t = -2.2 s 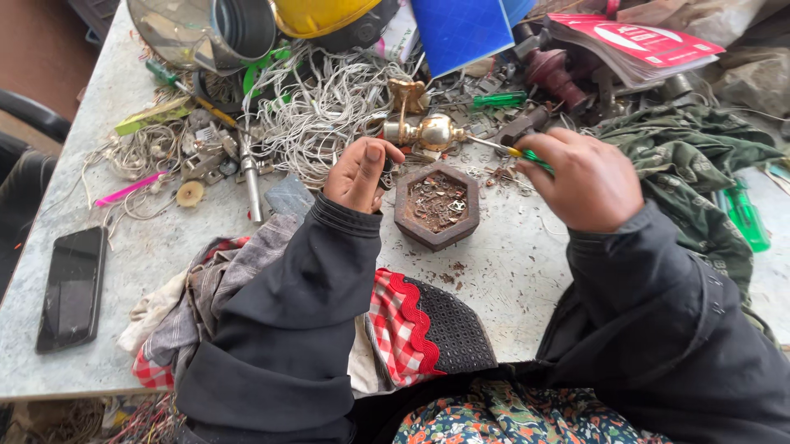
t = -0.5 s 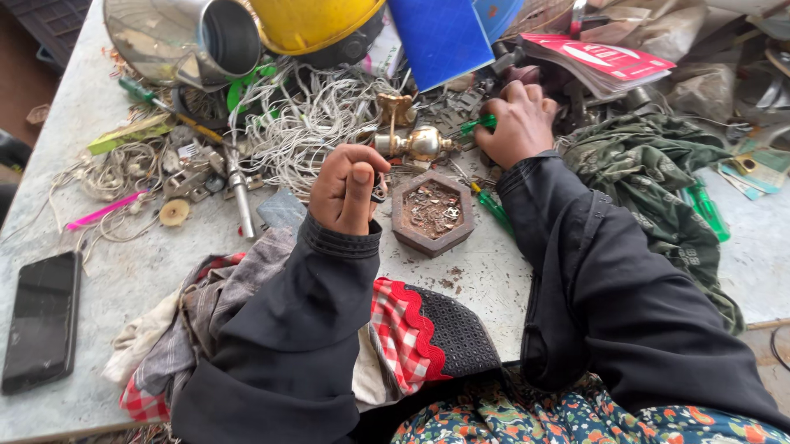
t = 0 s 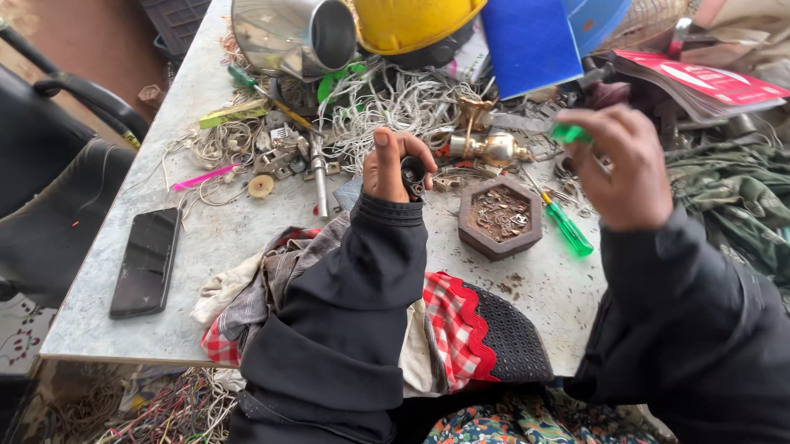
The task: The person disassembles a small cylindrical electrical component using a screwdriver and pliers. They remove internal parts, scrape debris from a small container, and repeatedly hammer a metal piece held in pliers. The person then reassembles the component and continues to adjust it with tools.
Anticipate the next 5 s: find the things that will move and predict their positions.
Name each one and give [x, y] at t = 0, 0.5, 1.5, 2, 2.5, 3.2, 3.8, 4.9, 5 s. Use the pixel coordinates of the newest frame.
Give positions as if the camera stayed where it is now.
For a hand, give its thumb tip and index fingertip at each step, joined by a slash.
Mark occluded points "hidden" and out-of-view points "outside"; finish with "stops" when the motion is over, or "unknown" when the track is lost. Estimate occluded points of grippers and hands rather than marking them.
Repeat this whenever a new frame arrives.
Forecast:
green screwdriver: [570, 133] [516, 191] [498, 218] [492, 222] [487, 229] [512, 195] [489, 209] [605, 144] [605, 144]
black cylindrical electrical component: [412, 174] [428, 181] [432, 193] [407, 193] [384, 193] [420, 175] [414, 197] [471, 187] [474, 191]
left hand: [375, 136]/[428, 165] [409, 145]/[436, 176] [476, 184]/[442, 196] [439, 160]/[438, 196] [349, 145]/[388, 182] [446, 172]/[444, 162] [452, 209]/[464, 167] [461, 203]/[487, 169] [460, 204]/[491, 174]
right hand: [572, 150]/[563, 121] [527, 202]/[514, 177] [502, 234]/[487, 205] [496, 236]/[485, 214] [482, 241]/[472, 221] [500, 206]/[498, 183] [463, 218]/[460, 186] [496, 205]/[496, 181] [492, 208]/[495, 184]

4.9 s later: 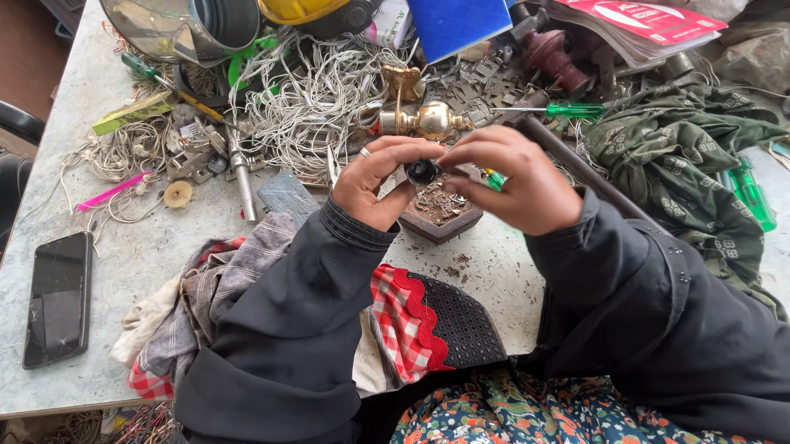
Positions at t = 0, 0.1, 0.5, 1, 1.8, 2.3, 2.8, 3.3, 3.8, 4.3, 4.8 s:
black cylindrical electrical component: [421, 171] [425, 176] [423, 173] [427, 159] [409, 175] [397, 186] [407, 200] [406, 183] [401, 185] [405, 185] [409, 182]
left hand: [414, 188]/[435, 152] [413, 190]/[439, 157] [425, 189]/[433, 142] [429, 191]/[420, 144] [398, 180]/[401, 154] [401, 165]/[401, 130] [399, 207]/[407, 183] [409, 175]/[396, 170] [416, 174]/[406, 164] [391, 194]/[383, 157] [401, 184]/[391, 166]
right hand: [450, 188]/[447, 162] [446, 192]/[446, 166] [442, 189]/[441, 167] [448, 180]/[448, 157] [556, 81]/[600, 21] [568, 59]/[629, 0] [620, 46]/outside [515, 105]/[536, 59] [492, 115]/[505, 60] [561, 97]/[560, 74] [520, 141]/[517, 127]

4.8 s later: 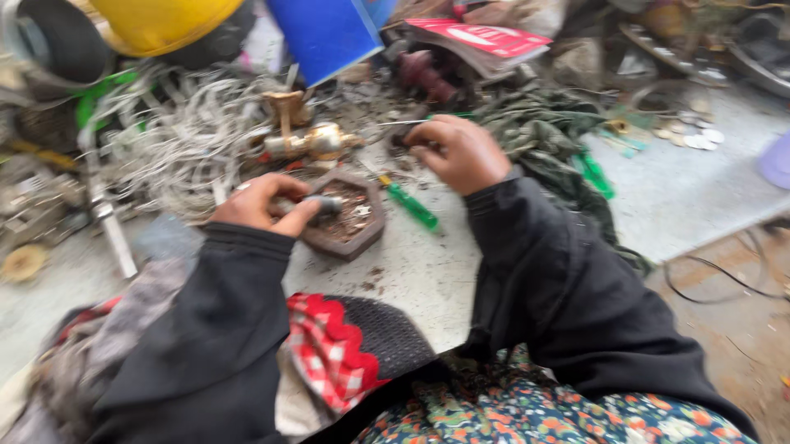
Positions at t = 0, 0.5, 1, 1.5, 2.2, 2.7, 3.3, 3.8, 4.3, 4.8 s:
black cylindrical electrical component: [321, 206] [327, 202] [327, 202] [327, 202] [352, 165] [392, 135] [382, 143] [366, 151] [343, 163] [340, 160]
metal needle-nose pliers: [220, 195] [220, 195] [220, 195] [243, 221] [265, 146] [319, 179] [329, 187] [311, 187] [284, 195] [288, 196]
dark metal hammer: [405, 138] [405, 138] [405, 138] [405, 138] [405, 138] [405, 138] [405, 138] [405, 138] [405, 138] [440, 146]
left hand: [313, 208]/[299, 193] [176, 141]/[143, 117] [224, 176]/[202, 179] [250, 221]/[223, 222] [280, 173]/[262, 165] [322, 196]/[302, 189] [332, 205]/[304, 192] [308, 198]/[293, 184] [252, 195]/[264, 180] [277, 209]/[273, 183]
right hand: [420, 151]/[415, 139] [422, 145]/[417, 132] [420, 146]/[415, 132] [391, 163]/[386, 148] [373, 176]/[362, 155] [416, 133]/[405, 115] [401, 148]/[393, 128] [401, 155]/[388, 122] [466, 116]/[465, 106] [439, 154]/[450, 140]

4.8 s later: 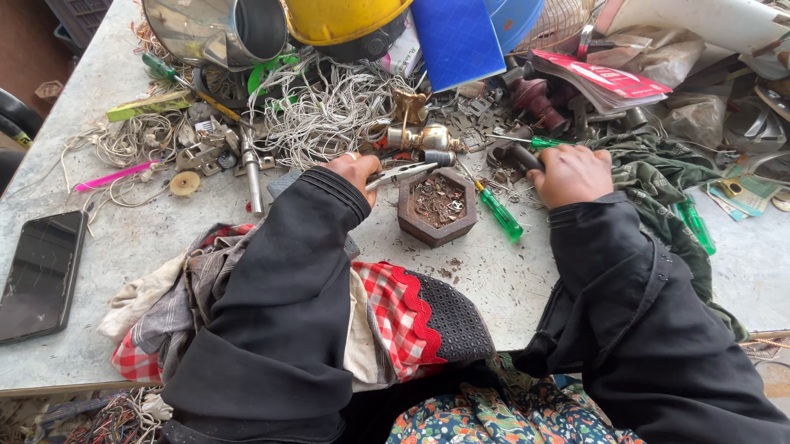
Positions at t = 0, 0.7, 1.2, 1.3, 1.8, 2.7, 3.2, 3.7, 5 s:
black cylindrical electrical component: [439, 158] [436, 165] [456, 179] [458, 177] [467, 170] [482, 155] [481, 155] [480, 158] [456, 178]
metal needle-nose pliers: [395, 174] [395, 179] [414, 185] [414, 183] [418, 182] [409, 185] [415, 170] [417, 175] [406, 191]
dark metal hammer: [533, 165] [561, 178] [602, 216] stops
left hand: [376, 188]/[378, 165] [381, 199]/[381, 191] [394, 205]/[392, 183] [395, 204]/[389, 181] [399, 201]/[405, 178] [404, 208]/[394, 191] [394, 192]/[398, 182] [390, 190]/[411, 186] [390, 201]/[385, 174]
right hand: [529, 174]/[543, 163] [517, 169]/[516, 144] [474, 189]/[466, 165] [476, 185]/[468, 162] [479, 169]/[472, 154] [496, 146]/[483, 141] [499, 150]/[487, 145] [494, 153]/[484, 146] [464, 172]/[458, 155]

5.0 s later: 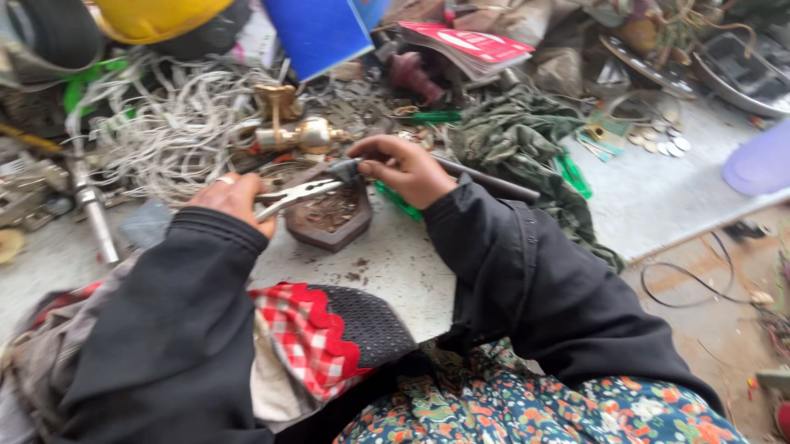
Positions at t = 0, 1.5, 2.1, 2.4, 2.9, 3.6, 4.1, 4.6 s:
black cylindrical electrical component: [346, 170] [350, 166] [336, 157] [331, 160] [336, 166] stops
metal needle-nose pliers: [294, 195] [299, 187] [288, 181] [282, 184] [289, 191] [295, 190] stops
dark metal hammer: [469, 176] [469, 176] [437, 166] [426, 138] [384, 129] [366, 146] [382, 146] [437, 96]
right hand: [349, 163]/[339, 146] [363, 167]/[354, 150] [412, 164]/[415, 142] [412, 132]/[416, 109] [397, 140]/[397, 108] [402, 144]/[383, 106] [411, 155]/[404, 114] [409, 141]/[399, 108]

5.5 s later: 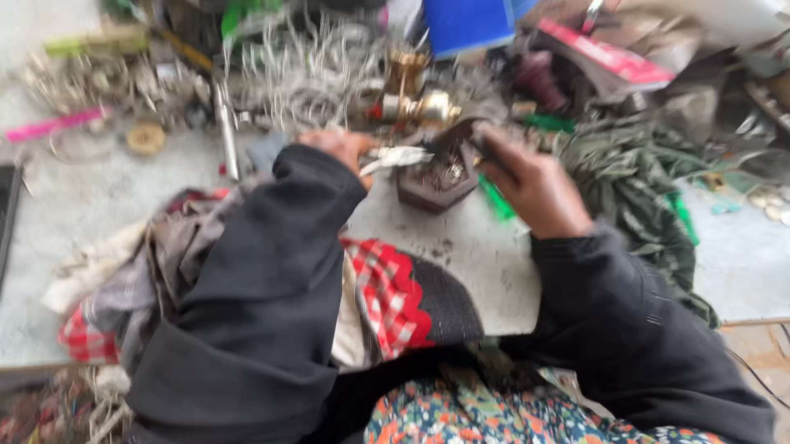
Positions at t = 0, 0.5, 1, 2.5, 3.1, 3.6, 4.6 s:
black cylindrical electrical component: [444, 138] [445, 131] [456, 150] [479, 137] [436, 174] [438, 181] [462, 153]
metal needle-nose pliers: [393, 157] [390, 147] [407, 156] [393, 135] [362, 146] [362, 146] [378, 149]
dark metal hammer: [494, 158] [535, 150] [622, 186] stops
left hand: [374, 173]/[379, 142] [370, 158]/[377, 131] [381, 167]/[390, 139] [389, 158]/[363, 139] [439, 195]/[430, 150] [440, 186]/[429, 162] [366, 181]/[350, 151]
right hand: [504, 165]/[498, 136] [506, 146]/[501, 121] [471, 165]/[469, 137] [492, 155]/[495, 128] [459, 175]/[446, 165] [449, 205]/[452, 173] [472, 167]/[476, 142]

